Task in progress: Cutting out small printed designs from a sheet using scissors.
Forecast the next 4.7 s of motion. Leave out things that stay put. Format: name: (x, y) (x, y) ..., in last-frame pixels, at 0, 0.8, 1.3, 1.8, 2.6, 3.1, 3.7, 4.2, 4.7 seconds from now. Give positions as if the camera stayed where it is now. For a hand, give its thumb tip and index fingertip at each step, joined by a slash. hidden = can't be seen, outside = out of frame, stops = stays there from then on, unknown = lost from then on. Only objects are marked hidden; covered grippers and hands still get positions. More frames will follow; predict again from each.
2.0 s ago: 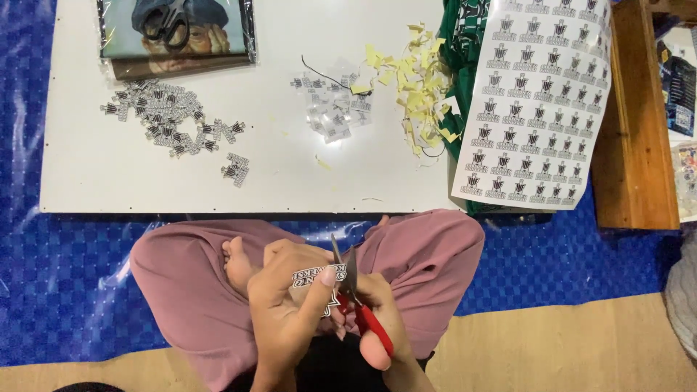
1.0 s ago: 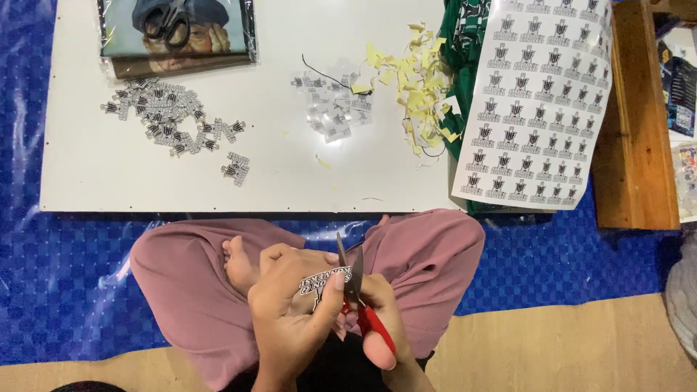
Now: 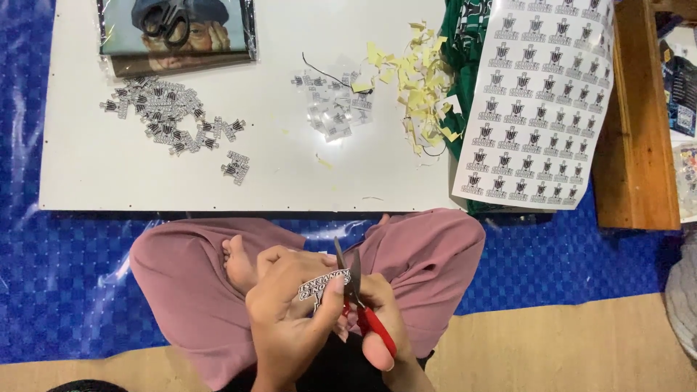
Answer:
trimmed logo cutout: (323, 286) (332, 290) (337, 294) (341, 295) (330, 303) stops
left hand: (340, 288)/(337, 283) (349, 286)/(346, 285) (350, 287)/(348, 289) (351, 289)/(351, 289) (335, 292)/(342, 298) (345, 293)/(342, 302) stops
right hand: (391, 359)/(335, 314) (384, 359)/(326, 302) (357, 328)/(333, 308) (383, 361)/(343, 316) (390, 356)/(343, 290) (394, 373)/(342, 307) (379, 376)/(332, 299) stops

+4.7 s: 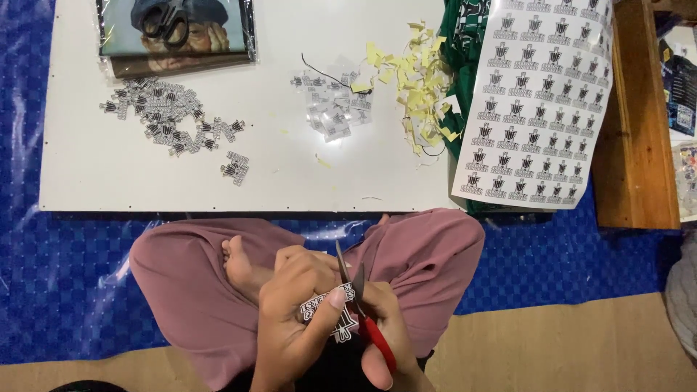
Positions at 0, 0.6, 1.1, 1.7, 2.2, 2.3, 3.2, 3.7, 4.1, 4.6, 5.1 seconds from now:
red-handled scissors: (362, 309) (365, 308) (408, 268) (413, 270) (410, 280) (410, 280) (422, 292) (377, 286) (365, 297) stops
trimmed logo cutout: (331, 307) (331, 305) (349, 273) (352, 279) (353, 279) (353, 281) (357, 278) (339, 284) (337, 289) stops
left hand: (344, 300)/(342, 307) (341, 298)/(342, 308) (341, 260)/(356, 253) (337, 270)/(345, 259) (347, 266)/(349, 260) (348, 269)/(351, 261) (361, 297)/(364, 264) (342, 289)/(342, 293) (338, 295)/(334, 299) (341, 300)/(336, 304) (339, 302)/(337, 304)
right hand: (377, 375)/(333, 304) (385, 376)/(337, 301) (369, 278)/(383, 252) (374, 276)/(389, 253) (371, 283)/(387, 261) (370, 285)/(386, 262) (378, 289)/(403, 268) (370, 333)/(349, 270) (355, 356)/(330, 279) (357, 354)/(330, 272) (353, 354)/(331, 271)

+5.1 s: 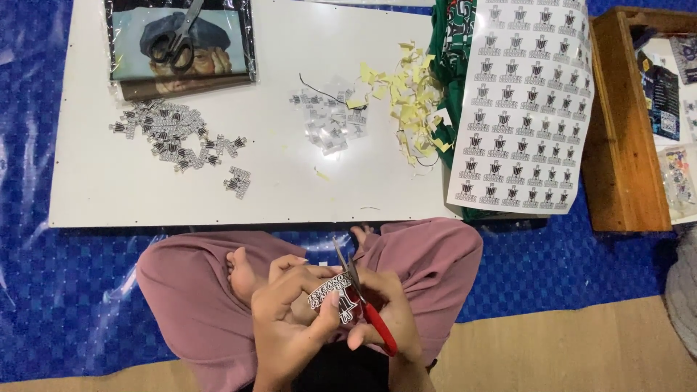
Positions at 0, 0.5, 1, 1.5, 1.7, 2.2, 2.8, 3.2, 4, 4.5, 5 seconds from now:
red-handled scissors: (360, 296) (387, 278) (402, 270) (402, 264) (405, 241) (385, 216) (374, 215) (368, 218) stops
trimmed logo cutout: (334, 294) (341, 288) (355, 276) (357, 272) (330, 234) (217, 184) (208, 190) stops
square printed logo piece: hidden hidden hidden hidden hidden hidden hidden hidden (318, 147) (310, 168) (272, 163)
left hand: (338, 303)/(336, 304) (339, 289)/(337, 290) (334, 270)/(333, 283) (328, 264)/(328, 268) (287, 221)/(288, 226) (204, 191)/(220, 183) (271, 177)/(253, 154) (242, 156)/(219, 131) (326, 157)/(324, 140) (315, 176)/(308, 159) (277, 164)/(281, 163)
right hand: (351, 349)/(330, 276) (354, 319)/(356, 273) (364, 285)/(377, 260) (367, 278)/(379, 251) (384, 240)/(385, 225) (370, 215)/(373, 209) (358, 214)/(362, 208) (353, 217)/(358, 209) (352, 213)/(354, 211) (352, 212)/(353, 210) (347, 217)/(359, 204)

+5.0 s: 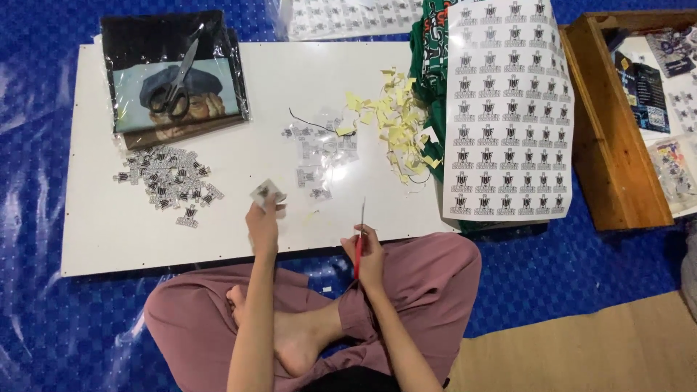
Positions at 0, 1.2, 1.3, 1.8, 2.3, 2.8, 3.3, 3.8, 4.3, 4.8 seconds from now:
square printed logo piece: (267, 196) (345, 232) (345, 232) (347, 232) (353, 233) (354, 232) (347, 236) (341, 232) (312, 225) (330, 237)
left hand: (271, 196)/(276, 195) (242, 198)/(176, 183) (248, 201)/(201, 175) (268, 216)/(255, 188) (244, 213)/(211, 185) (132, 238)/(62, 248) (143, 243)/(69, 252) (341, 236)/(341, 237) (310, 226)/(316, 220) (331, 242)/(334, 236)
right hand: (342, 243)/(353, 229) (347, 241)/(357, 227) (348, 240)/(358, 225) (351, 238)/(361, 224) (358, 240)/(366, 227) (359, 240)/(368, 226) (352, 242)/(361, 227) (343, 238)/(351, 224) (344, 235)/(340, 225) (342, 241)/(349, 225)

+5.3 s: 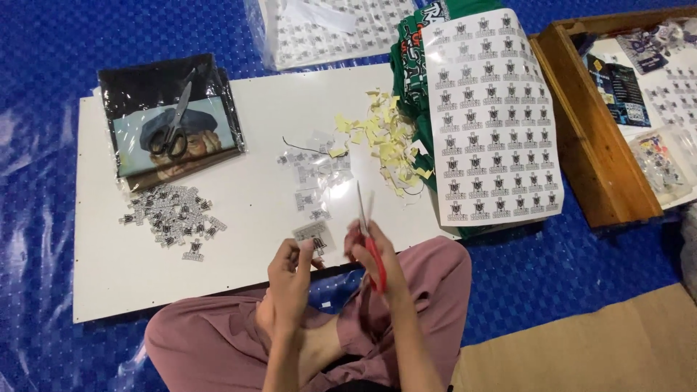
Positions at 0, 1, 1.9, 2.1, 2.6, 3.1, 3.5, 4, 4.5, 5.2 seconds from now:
red-handled scissors: (368, 237) (350, 313) (358, 338) (360, 340) (366, 348) (368, 353) (362, 348) (362, 350) (360, 357) (362, 363)
square printed logo piece: (314, 238) (323, 277) (326, 315) (326, 321) (329, 329) (331, 334) (333, 329) (323, 334) (320, 338) (319, 329)
left hand: (310, 245)/(312, 256) (323, 286)/(321, 287) (331, 317)/(325, 309) (334, 322)/(328, 313) (337, 326)/(334, 319) (342, 331)/(341, 321) (344, 335)/(342, 321) (339, 334)/(346, 329) (341, 340)/(336, 339) (336, 346)/(333, 350)
right hand: (349, 247)/(346, 227) (353, 345)/(319, 289) (377, 387)/(327, 323) (367, 379)/(342, 323) (351, 336)/(342, 343) (351, 347)/(344, 352) (384, 386)/(340, 349) outside/(330, 340) (373, 377)/(328, 345) (362, 362)/(340, 365)

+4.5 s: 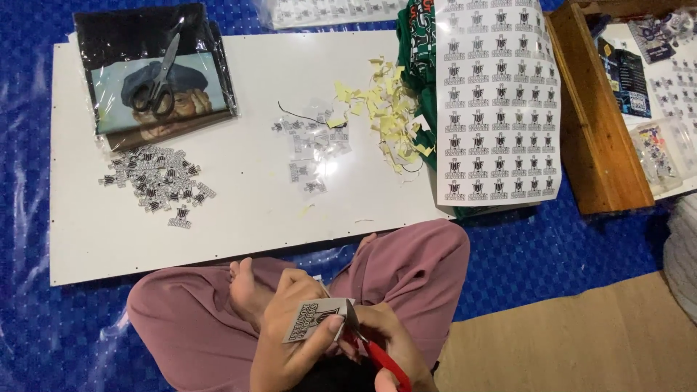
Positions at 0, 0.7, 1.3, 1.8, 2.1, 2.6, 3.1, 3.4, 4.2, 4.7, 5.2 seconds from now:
red-handled scissors: (360, 339) (360, 342) (360, 335) (360, 340) (356, 332) (356, 322) (354, 320) (354, 316) (351, 303) (346, 306) (344, 306)
square printed logo piece: (318, 318) (318, 310) (325, 309) (327, 309) (324, 301) (324, 285) (322, 286) (323, 278) (336, 258) (327, 259) (329, 263)
left hand: (340, 320)/(335, 319) (337, 328)/(332, 331) (343, 319)/(349, 307) (344, 323)/(351, 311) (340, 312)/(346, 311) (338, 297)/(348, 295) (337, 299)/(344, 307) (332, 294)/(327, 313) (340, 282)/(344, 262) (326, 283)/(338, 283) (327, 286)/(338, 286)
right hand: (376, 362)/(326, 323) (361, 342)/(336, 342) (376, 369)/(336, 336) (368, 355)/(335, 337) (367, 366)/(327, 323) (344, 307)/(334, 317) (341, 325)/(327, 320) (342, 308)/(331, 320) (361, 332)/(330, 300) (342, 324)/(319, 297) (359, 343)/(321, 304)

